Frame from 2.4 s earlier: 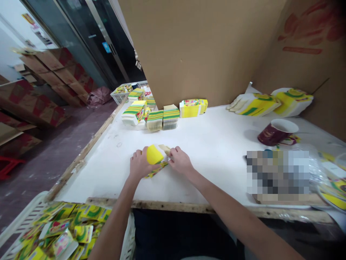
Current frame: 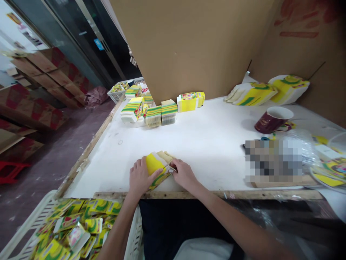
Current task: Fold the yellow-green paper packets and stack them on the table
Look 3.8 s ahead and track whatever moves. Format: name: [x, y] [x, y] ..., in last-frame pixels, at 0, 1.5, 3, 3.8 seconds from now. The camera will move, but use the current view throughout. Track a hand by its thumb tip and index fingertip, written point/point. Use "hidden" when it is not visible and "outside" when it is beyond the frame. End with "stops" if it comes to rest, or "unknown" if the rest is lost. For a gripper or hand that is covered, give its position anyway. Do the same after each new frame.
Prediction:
right hand: [174, 171]/[170, 168] [176, 165]/[174, 166] [181, 178]/[177, 179] [175, 163]/[171, 164]

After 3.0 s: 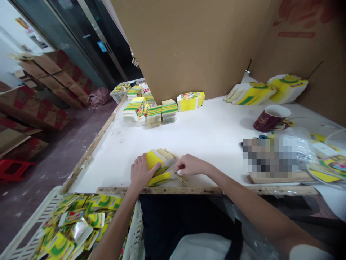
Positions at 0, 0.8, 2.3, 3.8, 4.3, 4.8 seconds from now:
right hand: [180, 174]/[176, 175] [174, 160]/[170, 161] [180, 165]/[170, 163] [164, 164]/[165, 163] [180, 175]/[177, 175] [175, 158]/[169, 158]

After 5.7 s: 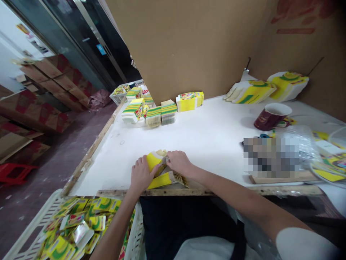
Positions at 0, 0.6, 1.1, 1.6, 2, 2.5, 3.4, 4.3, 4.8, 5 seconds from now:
right hand: [168, 160]/[168, 157] [165, 163]/[165, 164] [183, 176]/[177, 177] [177, 157]/[170, 158] [177, 160]/[171, 159] [172, 159]/[170, 157] [173, 159]/[168, 160] [178, 159]/[171, 157] [170, 158]/[169, 155] [166, 160]/[166, 161]

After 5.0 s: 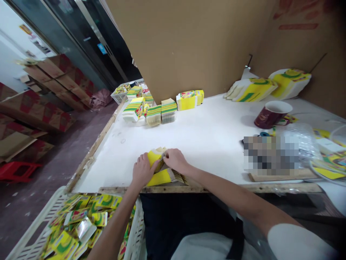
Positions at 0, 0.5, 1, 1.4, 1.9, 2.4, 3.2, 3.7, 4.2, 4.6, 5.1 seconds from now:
right hand: [165, 158]/[166, 158] [171, 155]/[166, 156] [177, 153]/[168, 150] [175, 155]/[171, 156] [169, 156]/[168, 153] [162, 161]/[164, 162] [175, 153]/[167, 153] [169, 155]/[167, 150] [159, 162]/[161, 164] [175, 161]/[169, 161] [174, 152]/[168, 152]

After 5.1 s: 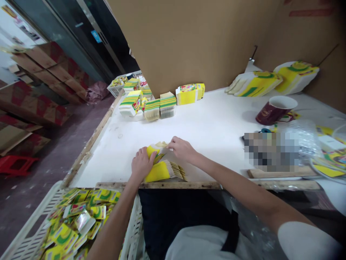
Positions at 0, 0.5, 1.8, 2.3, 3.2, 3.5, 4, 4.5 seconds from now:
right hand: [173, 148]/[167, 148] [172, 147]/[166, 145] [160, 153]/[159, 154] [167, 150]/[163, 150] [172, 149]/[169, 151] [169, 148]/[165, 145] [157, 153]/[159, 150] [168, 147]/[164, 147]

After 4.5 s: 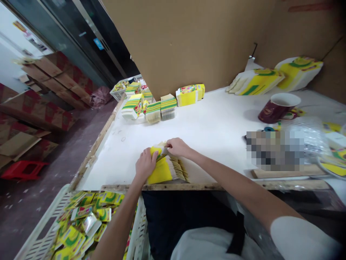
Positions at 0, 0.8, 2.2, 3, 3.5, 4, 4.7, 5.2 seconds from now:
right hand: [170, 149]/[166, 149] [177, 149]/[170, 150] [169, 148]/[169, 149] [171, 150]/[167, 149] [181, 161]/[175, 161] [176, 148]/[172, 149] [174, 149]/[172, 150] [170, 147]/[169, 143]

